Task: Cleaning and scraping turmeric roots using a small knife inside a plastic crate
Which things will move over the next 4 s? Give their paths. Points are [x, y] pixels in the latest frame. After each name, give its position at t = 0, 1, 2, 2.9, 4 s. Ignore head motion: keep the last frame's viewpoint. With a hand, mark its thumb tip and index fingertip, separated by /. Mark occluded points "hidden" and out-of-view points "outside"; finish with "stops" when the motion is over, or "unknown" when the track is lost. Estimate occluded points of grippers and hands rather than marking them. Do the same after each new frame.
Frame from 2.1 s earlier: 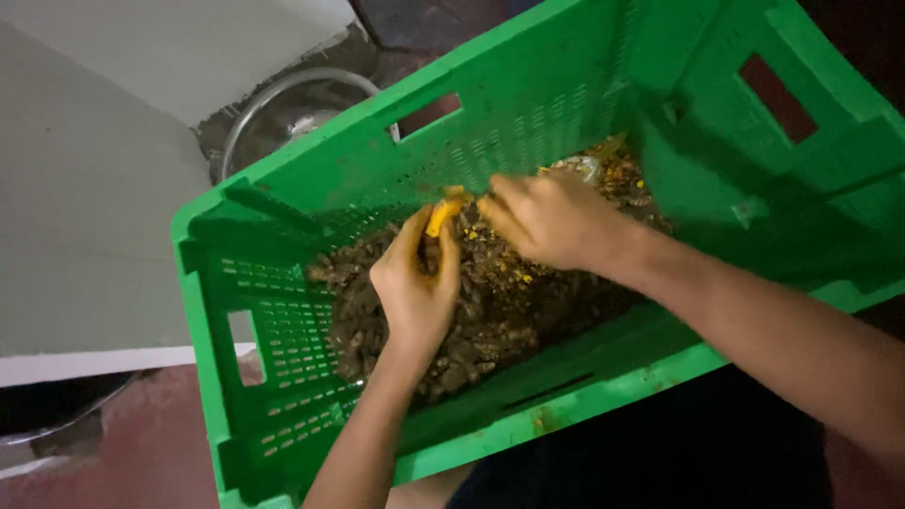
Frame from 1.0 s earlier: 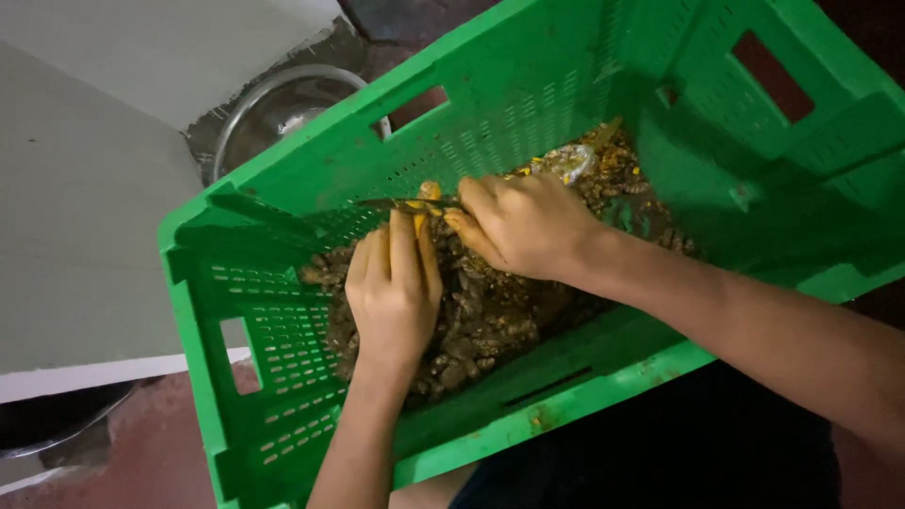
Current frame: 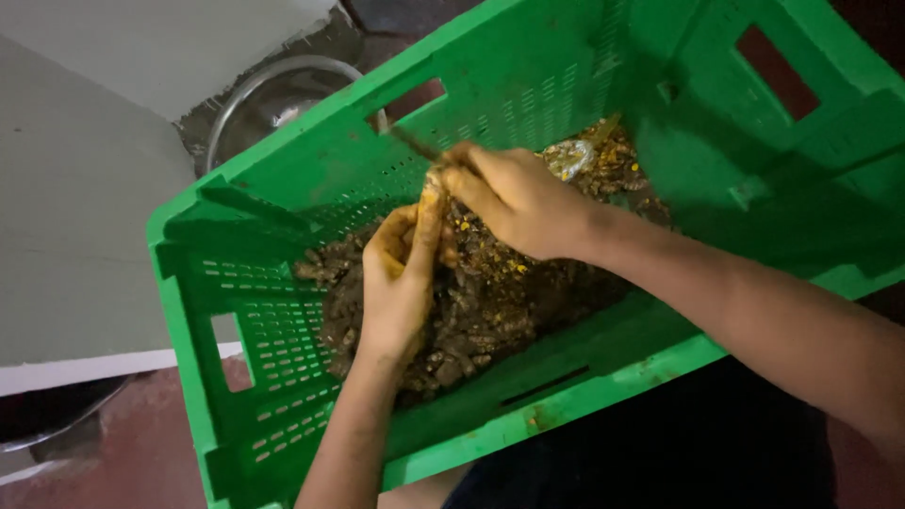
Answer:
small knife: [436, 158] [478, 105] [443, 196] [440, 216] [476, 146]
short turmeric root: [437, 191] [417, 193] [428, 194] [432, 202] [430, 207]
left hand: [430, 213]/[442, 213] [418, 220]/[432, 221] [428, 216]/[444, 222] [432, 232]/[436, 248] [433, 227]/[447, 235]
right hand: [457, 170]/[448, 189] [501, 115]/[458, 98] [468, 193]/[489, 172] [458, 223]/[478, 199] [493, 153]/[526, 140]

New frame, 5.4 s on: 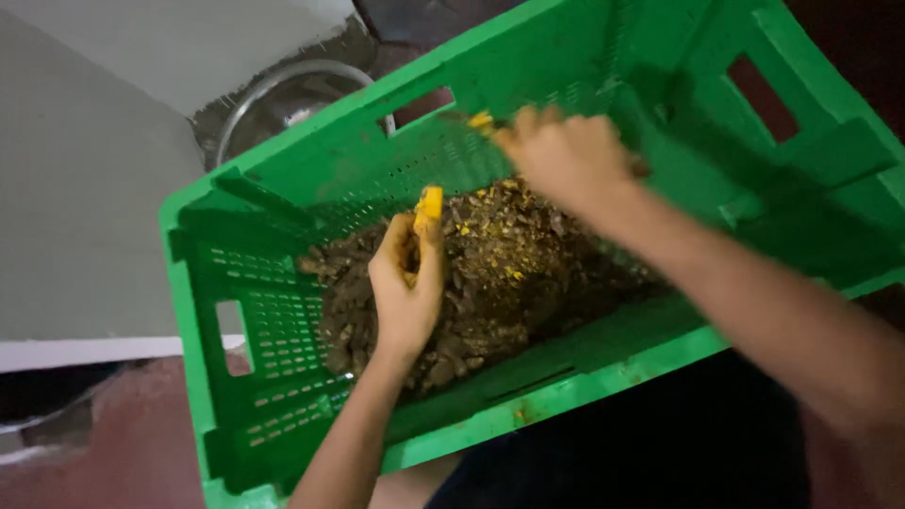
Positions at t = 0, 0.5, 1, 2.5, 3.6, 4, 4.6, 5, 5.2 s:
small knife: [488, 124] [453, 219] [489, 141] [453, 209] [474, 151] [447, 218] [446, 216] [465, 140] [480, 139]
short turmeric root: [428, 211] [448, 206] [445, 201] [441, 224] [429, 211] [436, 214] stops
left hand: [427, 220]/[441, 237] [453, 235]/[445, 256] [447, 228]/[445, 226] [447, 231]/[453, 240] [425, 227]/[444, 227] [436, 240]/[464, 254] [438, 214]/[427, 219] [437, 218]/[431, 212] [442, 222]/[440, 202]
right hand: [494, 152]/[525, 146] [468, 226]/[484, 205] [505, 163]/[534, 158] [467, 214]/[477, 188] [495, 169]/[511, 132] [465, 226]/[493, 197] [468, 220]/[490, 193] [482, 166]/[507, 146] [479, 158]/[505, 149]

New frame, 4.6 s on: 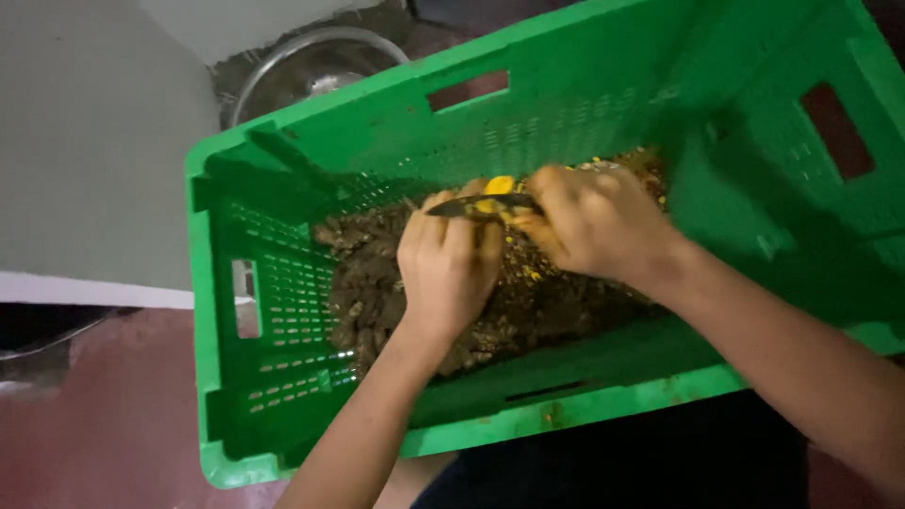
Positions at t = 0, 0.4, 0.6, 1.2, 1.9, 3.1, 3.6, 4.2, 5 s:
small knife: [495, 206] [525, 130] [543, 131] [520, 166] [573, 123] hidden hidden [545, 141] [552, 171]
left hand: [492, 202]/[481, 206] [489, 207]/[486, 199] [495, 212]/[495, 190] [495, 208]/[494, 207] [492, 199]/[507, 199] [339, 234]/[321, 247] [369, 295]/[351, 298] [401, 319]/[378, 301] [394, 259]/[402, 245]
right hand: [519, 214]/[545, 189] [539, 159]/[568, 143] [541, 151]/[566, 146] [514, 201]/[520, 225] [558, 138]/[588, 135] outside unknown

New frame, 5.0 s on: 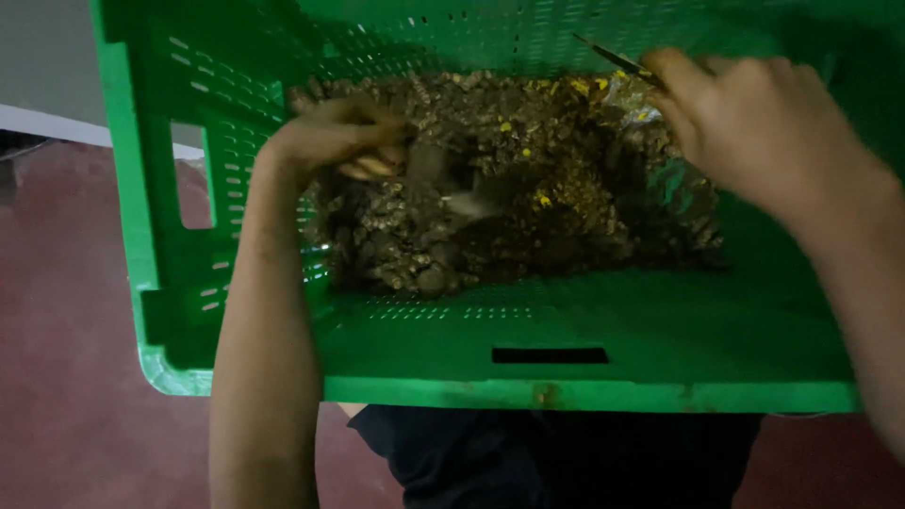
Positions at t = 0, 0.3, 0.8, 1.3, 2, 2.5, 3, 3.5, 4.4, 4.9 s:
small knife: [633, 68] [645, 90] [621, 83] [661, 49] [616, 90] [678, 55] outside [593, 108] [617, 59] [614, 77]
long turmeric root: hidden hidden hidden [583, 72] [579, 80] [579, 64] [596, 75] [592, 71] [598, 64] [610, 79]
left hand: [398, 145]/[409, 127] [342, 186]/[356, 183] [361, 196]/[361, 190] [606, 129]/[563, 5] [563, 55]/[596, 85] [580, 72]/[586, 90] [586, 105]/[601, 93] [591, 119]/[595, 97] [595, 108]/[613, 82] [596, 104]/[601, 106]
right hand: [673, 92]/[667, 53] [691, 101]/[674, 74] [639, 121]/[634, 93] [647, 59]/[631, 88] [610, 101]/[603, 112] [680, 57]/[681, 39] [685, 35]/[659, 24] [637, 125]/[638, 108] [668, 55]/[663, 45] [649, 103]/[645, 81]

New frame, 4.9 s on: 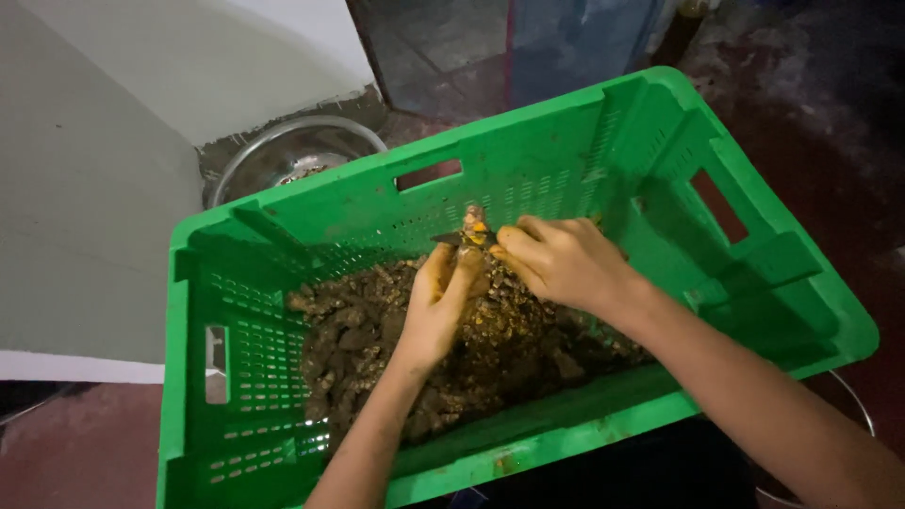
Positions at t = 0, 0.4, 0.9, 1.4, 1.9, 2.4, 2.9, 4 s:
small knife: [478, 239] [500, 223] [474, 227] [472, 207] [455, 251] [483, 182] [460, 257] [450, 258]
long turmeric root: [475, 240] [476, 243] [463, 236] [452, 236] [444, 230] [447, 241] stops
left hand: [471, 254]/[477, 255] [473, 252]/[488, 243] [463, 247]/[471, 239] [444, 236]/[460, 251] [430, 237]/[450, 254] [428, 242]/[452, 255] [440, 255]/[454, 241] [430, 241]/[458, 257]
right hand: [501, 247]/[497, 237] [524, 226]/[526, 229] [497, 235]/[493, 228] [488, 216]/[479, 216] [478, 258]/[473, 242] [496, 212]/[494, 212] [476, 268]/[471, 252] [475, 263]/[467, 248]

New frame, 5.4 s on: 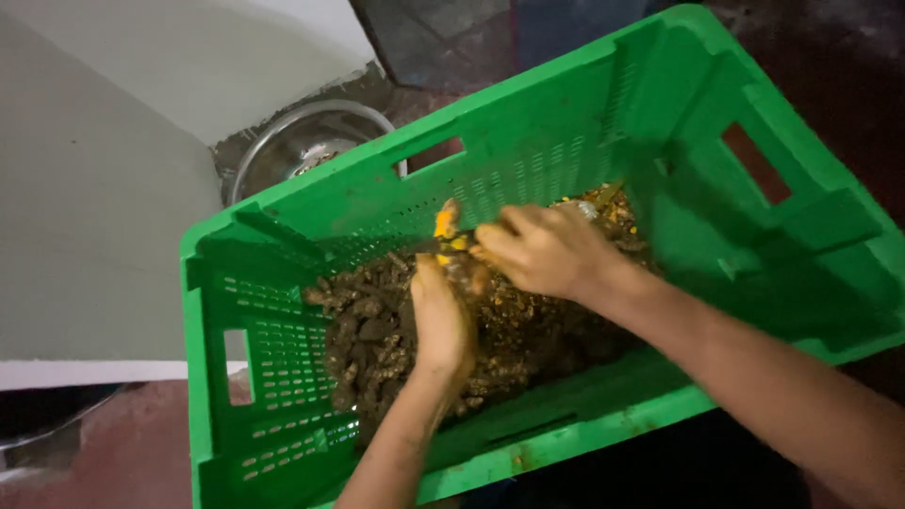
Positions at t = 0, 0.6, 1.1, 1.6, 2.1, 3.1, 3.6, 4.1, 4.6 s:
small knife: [460, 242] [459, 245] [490, 199] [466, 266] [494, 177] [503, 205] [476, 238] [500, 210] [521, 179]
long turmeric root: [448, 238] [453, 235] [460, 253] [464, 253] [473, 256] [459, 239] [460, 231] [463, 233] [473, 238]
left hand: [423, 242]/[477, 261] [431, 229]/[463, 237] [426, 244]/[473, 271] [462, 280]/[471, 255] [447, 254]/[484, 269] [452, 250]/[478, 244] [456, 249]/[466, 229] [457, 247]/[473, 242] [467, 244]/[484, 244]
right hand: [485, 246]/[486, 228] [482, 257]/[482, 238] [509, 223]/[506, 218] [493, 275]/[490, 263] [515, 204]/[521, 210] [524, 209]/[533, 210] [496, 248]/[507, 236] [514, 215]/[534, 214] [531, 191]/[549, 199]

